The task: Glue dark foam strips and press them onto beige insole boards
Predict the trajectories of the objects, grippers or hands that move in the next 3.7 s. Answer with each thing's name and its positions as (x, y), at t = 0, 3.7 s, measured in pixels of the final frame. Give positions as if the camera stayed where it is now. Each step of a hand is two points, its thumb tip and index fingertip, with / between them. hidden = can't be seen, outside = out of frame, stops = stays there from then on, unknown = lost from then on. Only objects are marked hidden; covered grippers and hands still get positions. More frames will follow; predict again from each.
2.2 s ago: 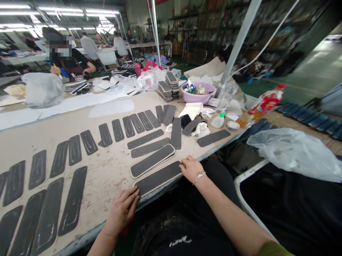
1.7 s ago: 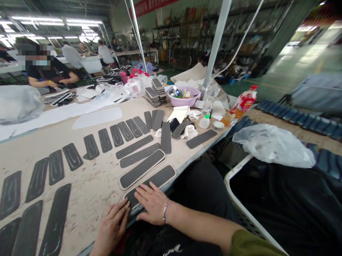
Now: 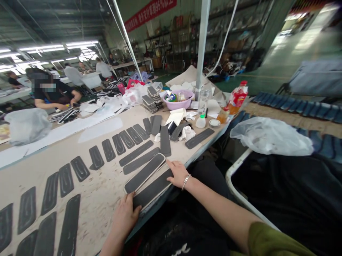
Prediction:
beige insole board with dark foam: (153, 189) (154, 177)
left hand: (138, 203)/(135, 194) (193, 190)/(195, 181)
right hand: (168, 179)/(166, 160) (272, 230)/(258, 214)

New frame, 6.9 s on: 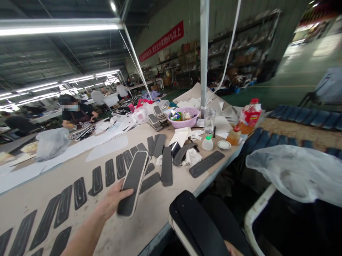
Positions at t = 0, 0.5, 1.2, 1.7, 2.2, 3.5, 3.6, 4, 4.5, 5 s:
beige insole board with dark foam: (133, 183) (167, 147) (165, 149) stops
stack of black and beige boards: hidden hidden (174, 207) (145, 223) (148, 211) (152, 216) stops
dark foam strip: (60, 242) (60, 242) (60, 242) (60, 242) (60, 242) (60, 242) (60, 242) outside outside outside
left hand: (134, 189)/(135, 179) (164, 146)/(159, 144) outside/(155, 249) outside/(98, 253) (134, 250)/(118, 228) outside outside outside outside outside

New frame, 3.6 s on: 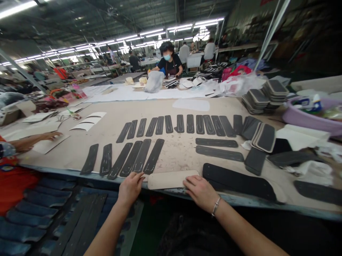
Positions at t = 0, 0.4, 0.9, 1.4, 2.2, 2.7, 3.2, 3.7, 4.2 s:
dark foam strip: (154, 156) (155, 154) (158, 145) (163, 172) (172, 177) (173, 175) stops
left hand: (144, 177)/(144, 173) (146, 174)/(149, 173) (146, 158)/(146, 156) (137, 176)/(133, 169) (149, 175)/(146, 176) (150, 171)/(148, 170) (151, 170)/(151, 169) stops
right hand: (188, 191)/(184, 185) (187, 191)/(185, 187) (186, 189)/(182, 184) (194, 170)/(190, 168) (197, 179)/(199, 180) stops

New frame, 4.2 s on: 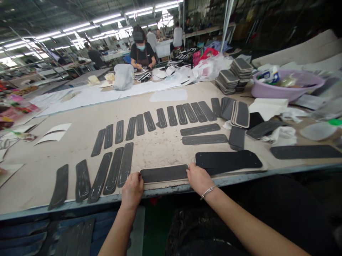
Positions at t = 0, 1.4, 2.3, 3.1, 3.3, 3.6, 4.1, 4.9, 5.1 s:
left hand: (140, 177)/(140, 175) (142, 176)/(139, 172) (141, 179)/(137, 177) (140, 177)/(135, 173) (140, 177)/(137, 171) (141, 181)/(145, 176) (142, 181)/(146, 176) (135, 180)/(135, 175) (140, 189)/(140, 186)
right hand: (189, 170)/(190, 171) (188, 170)/(191, 171) (188, 170)/(190, 171) (186, 168)/(189, 168) (188, 169)/(190, 170) (183, 180)/(181, 172) (163, 194)/(164, 173) (178, 179)/(179, 164) (179, 177)/(181, 174)

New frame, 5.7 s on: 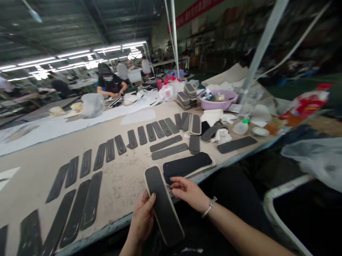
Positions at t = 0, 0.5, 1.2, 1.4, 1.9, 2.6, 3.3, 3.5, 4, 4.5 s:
beige insole board: (163, 206) (190, 199) (203, 203) (203, 199) (205, 198) (194, 188) (197, 184) (197, 185) (201, 197) (200, 196)
dark foam strip: (163, 206) (190, 199) (203, 203) (203, 199) (205, 198) (194, 188) (197, 184) (197, 185) (201, 197) (200, 196)
left hand: (156, 194)/(156, 184) (187, 180)/(182, 175) (199, 185)/(195, 181) (197, 193)/(200, 195) (208, 210)/(212, 219) (196, 194)/(198, 196) (197, 197)/(198, 194) (199, 201)/(198, 200) (199, 213)/(197, 214) (183, 206)/(191, 209)
right hand: (172, 194)/(170, 184) (191, 175)/(192, 172) (200, 171)/(201, 167) (205, 165)/(204, 165) (208, 165)/(206, 167) (197, 185)/(196, 181) (199, 180)/(196, 180) (203, 177)/(198, 173) (212, 166)/(208, 171) (213, 167)/(209, 165)

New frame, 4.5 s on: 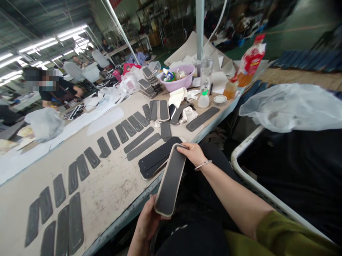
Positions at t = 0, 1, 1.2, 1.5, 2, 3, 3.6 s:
beige insole board: (171, 180) (143, 190) (121, 212) (110, 209) (113, 206) (101, 212) (108, 208)
dark foam strip: (171, 180) (143, 190) (121, 212) (110, 209) (113, 205) (101, 212) (103, 212)
left hand: (156, 195)/(167, 194) (121, 214)/(124, 211) (97, 225)/(97, 228) (97, 220)/(96, 223) (99, 217)/(96, 225) (102, 229)/(104, 218) (102, 229)/(101, 220)
right hand: (177, 149)/(176, 148) (162, 172)/(160, 165) (140, 198)/(137, 184) (124, 209)/(118, 191) (124, 218)/(121, 195) (104, 208)/(104, 204) (103, 206)/(106, 204)

